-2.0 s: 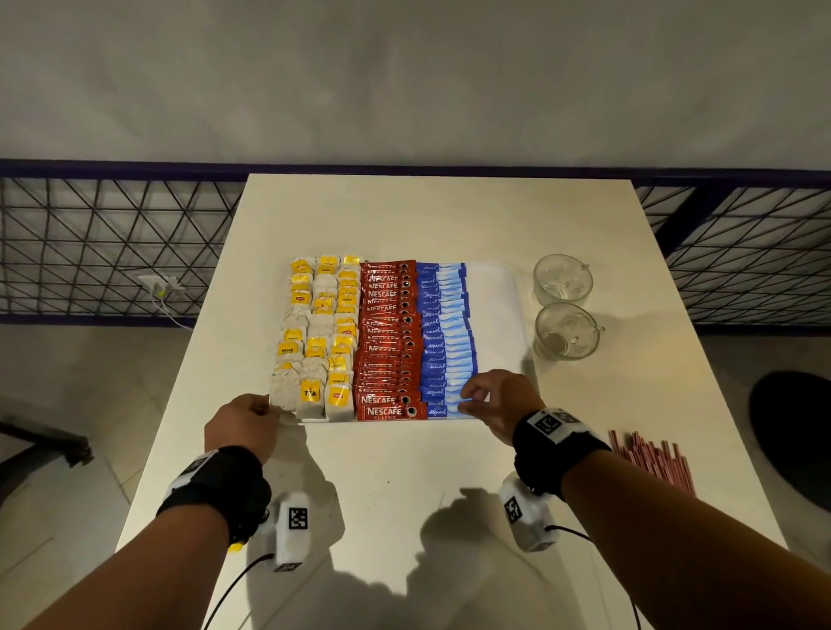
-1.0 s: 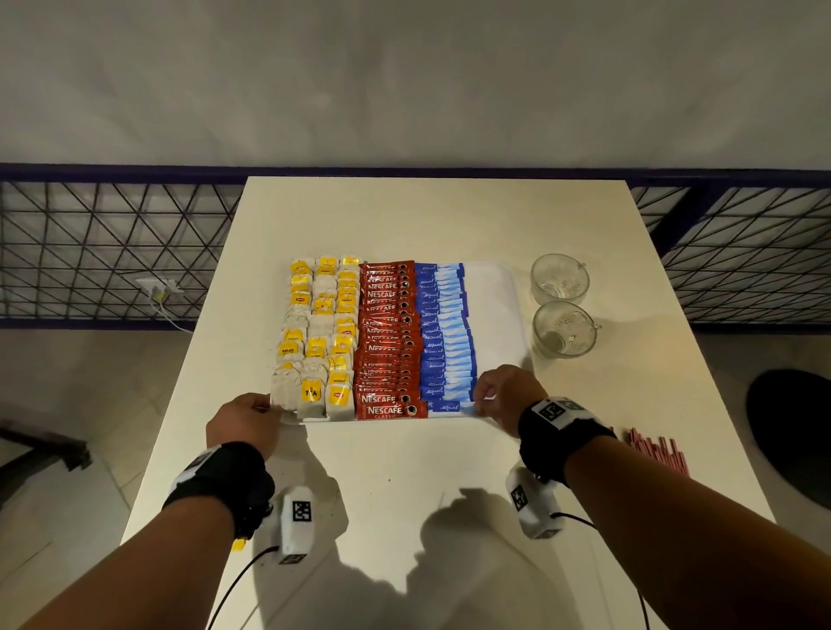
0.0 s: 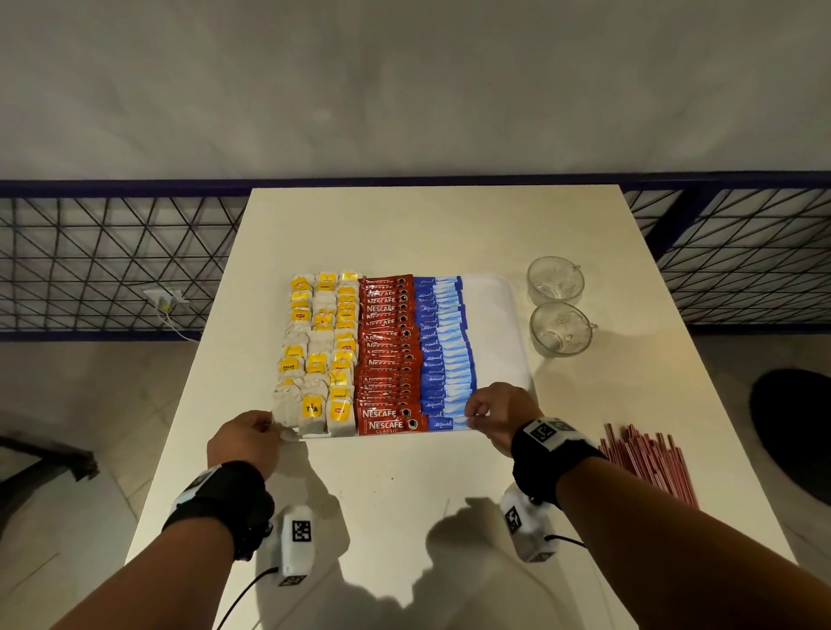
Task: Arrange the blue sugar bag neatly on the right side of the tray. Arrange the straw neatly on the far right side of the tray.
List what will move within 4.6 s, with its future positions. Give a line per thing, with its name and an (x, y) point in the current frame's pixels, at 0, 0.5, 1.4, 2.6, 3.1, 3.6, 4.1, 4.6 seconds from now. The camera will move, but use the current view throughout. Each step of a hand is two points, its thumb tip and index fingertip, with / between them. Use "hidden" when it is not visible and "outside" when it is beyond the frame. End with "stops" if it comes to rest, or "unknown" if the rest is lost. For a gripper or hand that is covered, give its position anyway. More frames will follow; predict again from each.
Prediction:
blue sugar sachet: (449, 423) (449, 429) (466, 428) stops
bundle of red straws: (631, 459) (631, 459) (682, 511) (606, 464) (601, 451) (472, 389) (470, 417) (523, 350)
left hand: (275, 426)/(270, 418) (274, 423)/(266, 423) (681, 493)/(631, 499) (584, 458)/(581, 462) (602, 430)/(589, 438) (511, 384)/(506, 367) (496, 419)/(479, 420) (554, 306)/(541, 328)
right hand: (467, 417)/(467, 413) (468, 420)/(468, 408) (694, 493)/(705, 487) (661, 458)/(655, 438) (588, 339)/(556, 343) (496, 359)/(434, 356) (560, 280)/(499, 296) (584, 292)/(511, 333)

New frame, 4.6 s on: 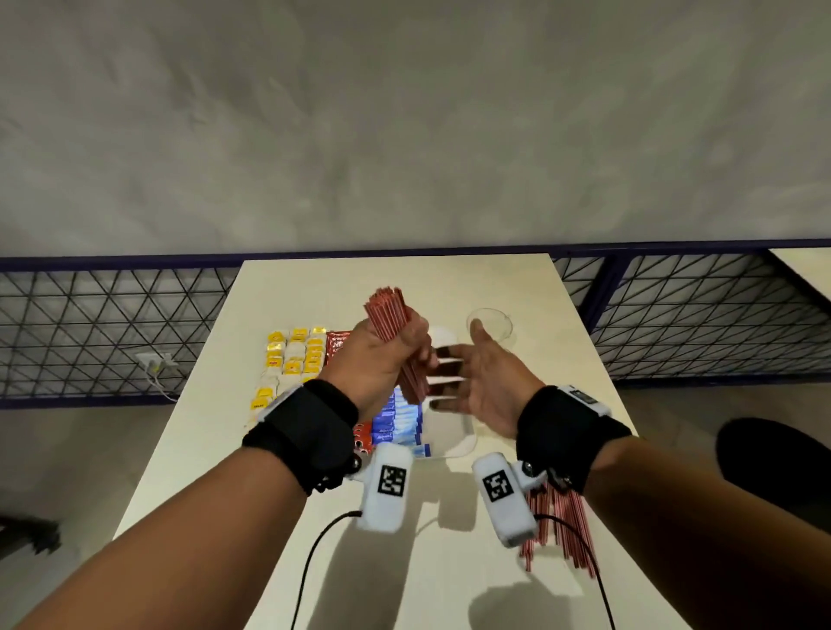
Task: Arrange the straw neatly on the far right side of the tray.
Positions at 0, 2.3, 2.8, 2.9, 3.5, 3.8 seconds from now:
bundle of red straws: (399, 343) (448, 357) stops
left hand: (430, 321)/(425, 337) (449, 349)/(438, 356) (438, 348)/(427, 343) (435, 348)/(426, 339) (440, 363)/(429, 356) (445, 368)/(435, 356)
right hand: (469, 319)/(426, 354) (472, 433)/(472, 435) stops

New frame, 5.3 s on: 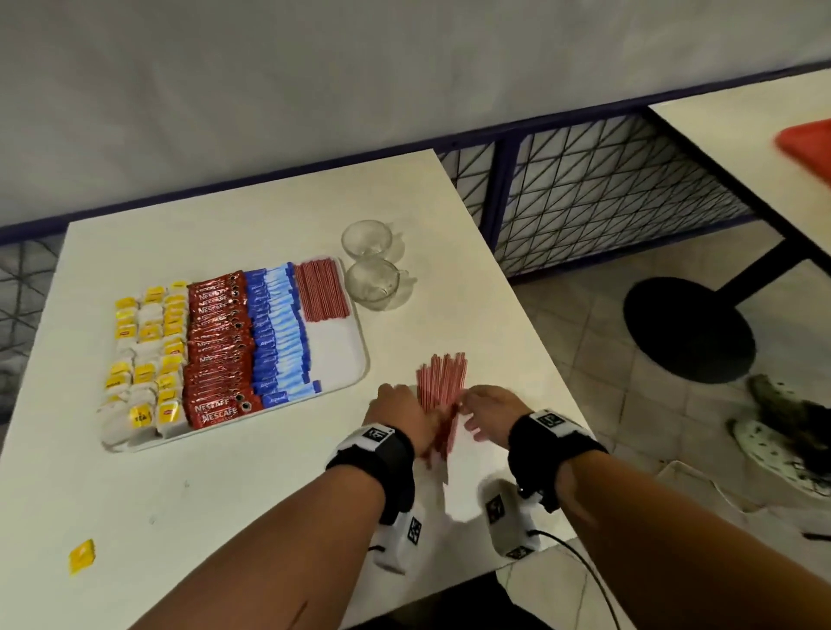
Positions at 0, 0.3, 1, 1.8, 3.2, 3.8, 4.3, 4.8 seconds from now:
bundle of red straws: (441, 400) (443, 384) (424, 411) (262, 323) (304, 363) (333, 346) (351, 350) (345, 353)
left hand: (451, 403)/(416, 406) (446, 389)/(431, 384) (415, 415)/(404, 408) (286, 266)/(285, 321) (330, 353)/(317, 356) (342, 336)/(343, 339) (351, 323)/(335, 342) (326, 333)/(315, 325)
right hand: (465, 400)/(460, 415) (497, 399)/(494, 408) (481, 396)/(477, 396) (335, 282)/(304, 336) (275, 313)/(273, 334) (364, 338)/(363, 345) (355, 335)/(353, 348) (355, 341)/(357, 344)

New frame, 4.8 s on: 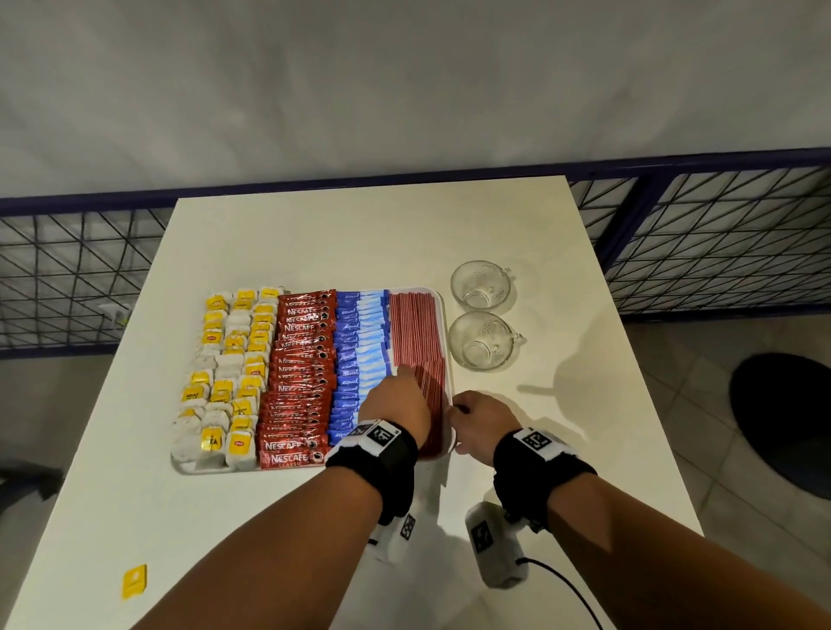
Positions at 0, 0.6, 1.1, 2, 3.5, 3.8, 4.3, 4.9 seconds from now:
white tray: (316, 377) (316, 377) (316, 377) (317, 378) (315, 283) (297, 279) (310, 283) (317, 280)
bundle of red straws: (430, 410) (429, 413) (425, 409) (399, 302) stops
left hand: (417, 392)/(405, 376) (411, 403)/(415, 385) (401, 391)/(407, 380) (159, 456)/(161, 466) (204, 352)/(195, 344) (202, 343)/(195, 346) (404, 349)/(407, 337) (508, 351)/(483, 310)
right hand: (448, 410)/(453, 419) (443, 407)/(450, 381) (444, 416)/(447, 387) (446, 430)/(448, 449) (416, 347)/(427, 352) (379, 359)/(389, 361) (517, 311)/(527, 293) (513, 284)/(505, 256)

